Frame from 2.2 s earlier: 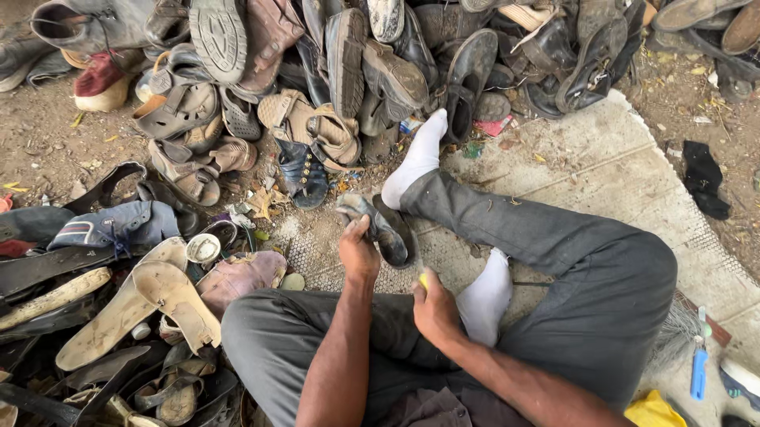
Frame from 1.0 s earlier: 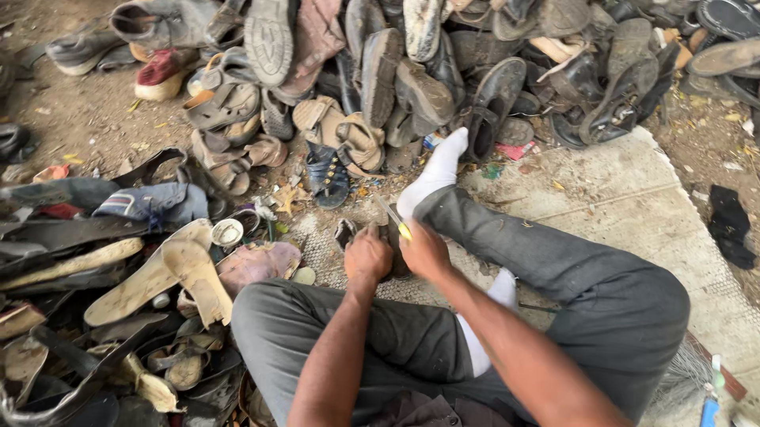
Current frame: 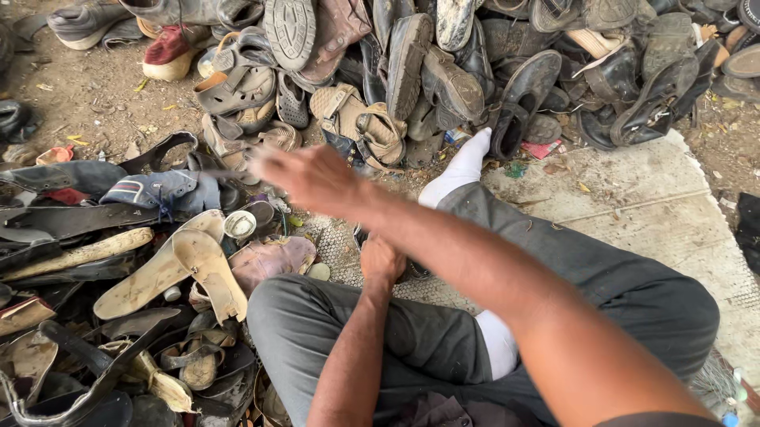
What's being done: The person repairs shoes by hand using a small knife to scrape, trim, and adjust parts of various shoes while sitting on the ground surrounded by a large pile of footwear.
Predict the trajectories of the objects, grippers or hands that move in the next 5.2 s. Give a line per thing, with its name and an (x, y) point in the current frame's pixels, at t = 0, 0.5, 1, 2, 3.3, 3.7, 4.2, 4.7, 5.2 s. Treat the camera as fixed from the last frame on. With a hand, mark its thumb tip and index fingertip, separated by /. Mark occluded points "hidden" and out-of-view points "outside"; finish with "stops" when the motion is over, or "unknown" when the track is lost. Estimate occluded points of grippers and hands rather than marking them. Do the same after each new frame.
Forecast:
small yellow-handled knife: (414, 226) (412, 227) (403, 227) hidden (442, 269) (460, 289) (495, 258) (518, 245) (461, 248)
dark worn shoe sole: (412, 268) (420, 254) (412, 246) (419, 247) (424, 248) (429, 271) (451, 268) hidden hidden
gray shoe upper with eyelets: (362, 237) (371, 234) (367, 230) (361, 236) hidden hidden (207, 226) stops
dark gray insole: (226, 174) (151, 291) stops
dark blue strappy sandal: (341, 145) (341, 145) (341, 145) (341, 145) (341, 145) (341, 145) (347, 162) (381, 195) (409, 229)
left hand: (401, 237)/(394, 224) (399, 230)/(393, 234) (398, 228)/(393, 241) (395, 250)/(388, 244) (88, 291)/(75, 294) (231, 227)/(216, 222) (342, 176)/(331, 163) (397, 225)/(368, 201) (419, 245)/(406, 231)
right hand: (271, 168)/(268, 165) (430, 238)/(422, 233) (425, 244)/(417, 229) (430, 288)/(423, 277) (429, 273)/(433, 277) (449, 294)/(452, 295) (493, 269)/(497, 274) (515, 216)/(504, 222) (472, 268)/(464, 266)

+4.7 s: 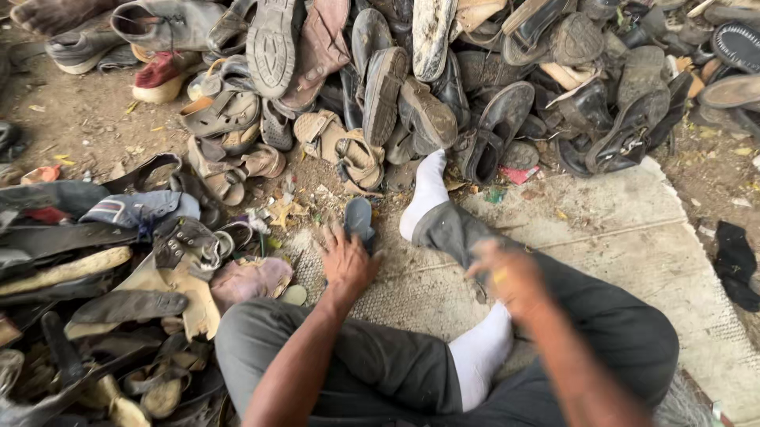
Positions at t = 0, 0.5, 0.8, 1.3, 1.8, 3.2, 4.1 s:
small yellow-handled knife: (499, 275) (442, 278) (423, 267) (405, 246) (406, 272) (399, 299) (404, 321)
dark blue strappy sandal: (359, 228) (385, 258) (387, 267) (385, 261) (390, 262) (386, 280) (388, 283)
left hand: (380, 254)/(352, 229) (402, 274)/(390, 259) (402, 272)/(394, 264) (398, 268)/(389, 269) (395, 272)/(390, 274) (385, 259)/(384, 263) (378, 252)/(375, 265)
right hand: (495, 247)/(485, 252) (452, 300)/(445, 297) (437, 291)/(436, 281) (416, 260)/(418, 259) (414, 287)/(415, 285) (408, 308)/(410, 309) (408, 326)/(410, 329)

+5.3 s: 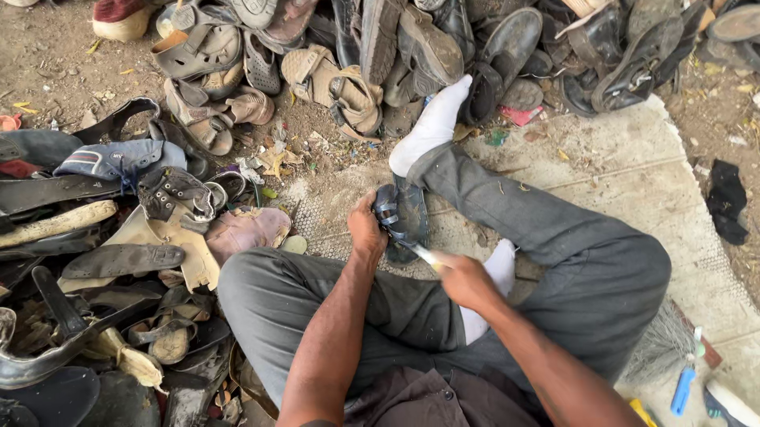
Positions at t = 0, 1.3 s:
small yellow-handled knife: (424, 254) (424, 222)
left hand: (371, 194)/(378, 195) (375, 214)/(364, 207)
right hand: (445, 269)/(435, 256) (437, 247)/(434, 226)

